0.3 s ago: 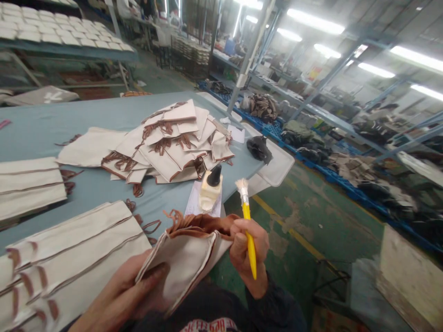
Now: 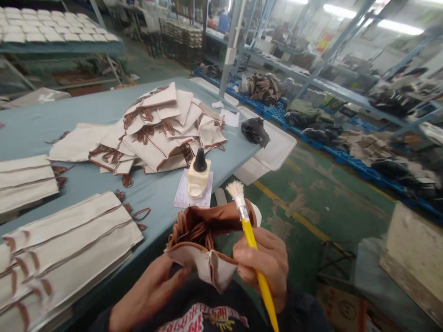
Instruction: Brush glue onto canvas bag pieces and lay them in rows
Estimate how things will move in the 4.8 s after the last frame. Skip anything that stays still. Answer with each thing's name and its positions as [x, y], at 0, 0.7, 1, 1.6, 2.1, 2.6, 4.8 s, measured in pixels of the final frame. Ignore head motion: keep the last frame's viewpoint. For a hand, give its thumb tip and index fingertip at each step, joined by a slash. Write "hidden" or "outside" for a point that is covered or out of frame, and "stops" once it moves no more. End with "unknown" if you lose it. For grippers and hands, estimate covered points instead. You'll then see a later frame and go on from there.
yellow-handled glue brush: [252, 247] [367, 305] [341, 307] [315, 297] [313, 260] [293, 206] [301, 230]
cream canvas bag with brown lining: [211, 249] [297, 290] [292, 296] [269, 298] [281, 318] [282, 285] [263, 259]
left hand: [187, 269]/[195, 249] [304, 317]/outside outside outside [255, 331]/[249, 316] [253, 315]/[264, 327] [238, 261]/[252, 276]
right hand: [237, 267]/[230, 258] [353, 324]/[338, 311] [337, 327]/[312, 312] [312, 315]/[296, 301] [316, 276]/[291, 258] [314, 205]/[291, 202] [296, 235]/[288, 236]

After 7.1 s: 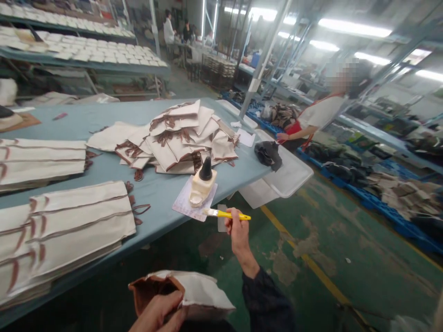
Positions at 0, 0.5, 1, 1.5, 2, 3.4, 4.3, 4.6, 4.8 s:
yellow-handled glue brush: [228, 215] [214, 210] [202, 205] [200, 200] [198, 200] [208, 201] [178, 194] [173, 201] [180, 200]
cream canvas bag with brown lining: hidden hidden [143, 251] [151, 253] [145, 254] [165, 234] [156, 212] [153, 222] [153, 218]

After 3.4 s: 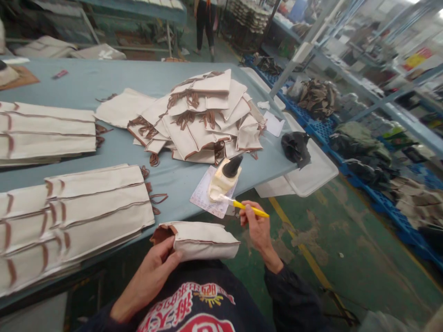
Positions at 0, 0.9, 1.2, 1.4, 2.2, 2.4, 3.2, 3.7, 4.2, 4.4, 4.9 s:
yellow-handled glue brush: [242, 206] [241, 232] [235, 243] [247, 245] [221, 255] [247, 254] [233, 260] [237, 248] [237, 235] [247, 227] [237, 245]
cream canvas bag with brown lining: [197, 242] [206, 245] [202, 256] [203, 252] [194, 250] [197, 244] [181, 223] [185, 224] stops
left hand: [185, 249]/[192, 245] [194, 248]/[198, 244] [185, 247]/[181, 251] [183, 249]/[178, 252] [180, 247]/[188, 239] [176, 243]/[189, 230] [168, 251]/[175, 266] [173, 246]/[177, 263] [174, 246]/[182, 259] [177, 247]/[184, 259] [177, 250]/[185, 262]
right hand: [242, 209]/[237, 208] [255, 243]/[239, 236] [249, 254]/[234, 245] [263, 263]/[245, 250] [226, 276]/[217, 263] [247, 270]/[237, 257] [246, 243]/[232, 256] [252, 231]/[240, 244] [249, 216]/[241, 231] [258, 211]/[248, 225] [251, 224]/[243, 240]

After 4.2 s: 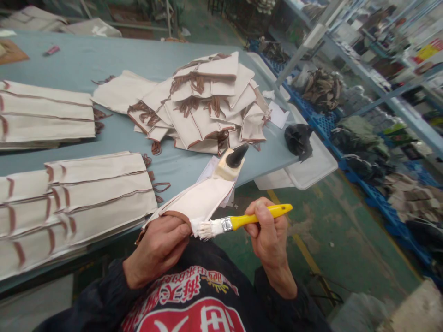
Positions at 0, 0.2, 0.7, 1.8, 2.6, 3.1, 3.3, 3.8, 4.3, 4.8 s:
yellow-handled glue brush: [246, 219] [256, 212] [246, 228] [259, 213] [261, 208] [244, 194] [233, 191] [254, 200] [267, 237] [276, 245]
cream canvas bag with brown lining: [194, 207] [195, 207] [193, 209] [212, 226] [197, 225] [208, 237] [209, 246] [222, 234] [219, 254] [215, 251]
left hand: [183, 229]/[191, 241] [185, 230]/[192, 241] [186, 233]/[194, 244] [206, 227]/[203, 216] [181, 237]/[187, 252] [189, 261]/[186, 286] [200, 274]/[194, 306] [211, 233]/[193, 244] [205, 240]/[192, 250] [198, 243]/[180, 253]
right hand: [259, 201]/[249, 216] [269, 196]/[257, 210] [261, 209]/[251, 225] [283, 218]/[261, 216] [281, 212]/[264, 208] [247, 202]/[237, 193] [236, 197]/[226, 192] [259, 203]/[250, 196] [285, 241]/[262, 240] [283, 253]/[260, 249]

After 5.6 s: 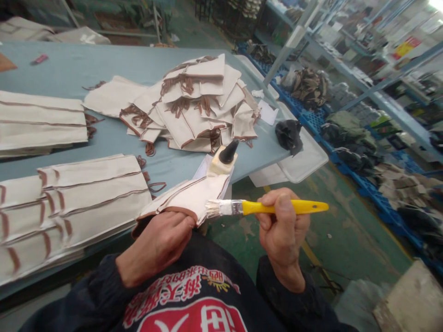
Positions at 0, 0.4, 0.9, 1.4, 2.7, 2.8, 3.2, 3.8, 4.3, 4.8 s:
yellow-handled glue brush: [264, 207] [248, 208] [234, 209] [241, 197] [239, 188] [240, 196] [245, 227] [247, 196] [239, 179] [259, 181]
cream canvas bag with brown lining: [188, 202] [186, 200] [184, 199] [181, 200] [187, 212] [183, 212] [190, 215] [196, 225] [216, 223] [208, 208]
left hand: [187, 224]/[192, 238] [183, 221]/[193, 231] [182, 218]/[193, 225] [187, 218]/[190, 232] [180, 226]/[172, 245] [180, 228]/[174, 249] [182, 237]/[180, 257] [182, 248]/[177, 271] [199, 255]/[202, 265] [209, 212]/[206, 217]
right hand: [281, 194]/[261, 207] [253, 190]/[244, 210] [240, 190]/[234, 210] [247, 177]/[242, 197] [253, 185]/[238, 189] [257, 192]/[242, 198] [255, 218]/[240, 230] [257, 196]/[243, 195] [236, 180]/[227, 178] [265, 182]/[249, 180]

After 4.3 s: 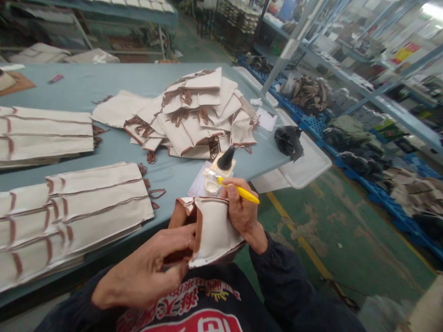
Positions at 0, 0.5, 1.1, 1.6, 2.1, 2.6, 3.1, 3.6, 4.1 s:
yellow-handled glue brush: [232, 185] [248, 187] [245, 216] [245, 213] [239, 242] [247, 222] [252, 210] [240, 205] [244, 191]
cream canvas bag with brown lining: [208, 229] [199, 214] [201, 227] [198, 224] [182, 206] [187, 212] [185, 208] [197, 215] [186, 210]
left hand: [189, 261]/[192, 271] [200, 217]/[198, 223] [192, 225]/[188, 233] [186, 222]/[185, 236] [185, 225]/[186, 240] [186, 228]/[187, 243] [185, 225]/[183, 242] [193, 212]/[195, 215] [186, 220]/[189, 229]
right hand: [228, 186]/[220, 185] [253, 188]/[238, 186] [243, 212]/[229, 214] [249, 213]/[233, 215] [230, 232]/[220, 241] [239, 219]/[228, 226] [259, 199]/[245, 211] [245, 196]/[232, 205] [255, 187]/[239, 190]

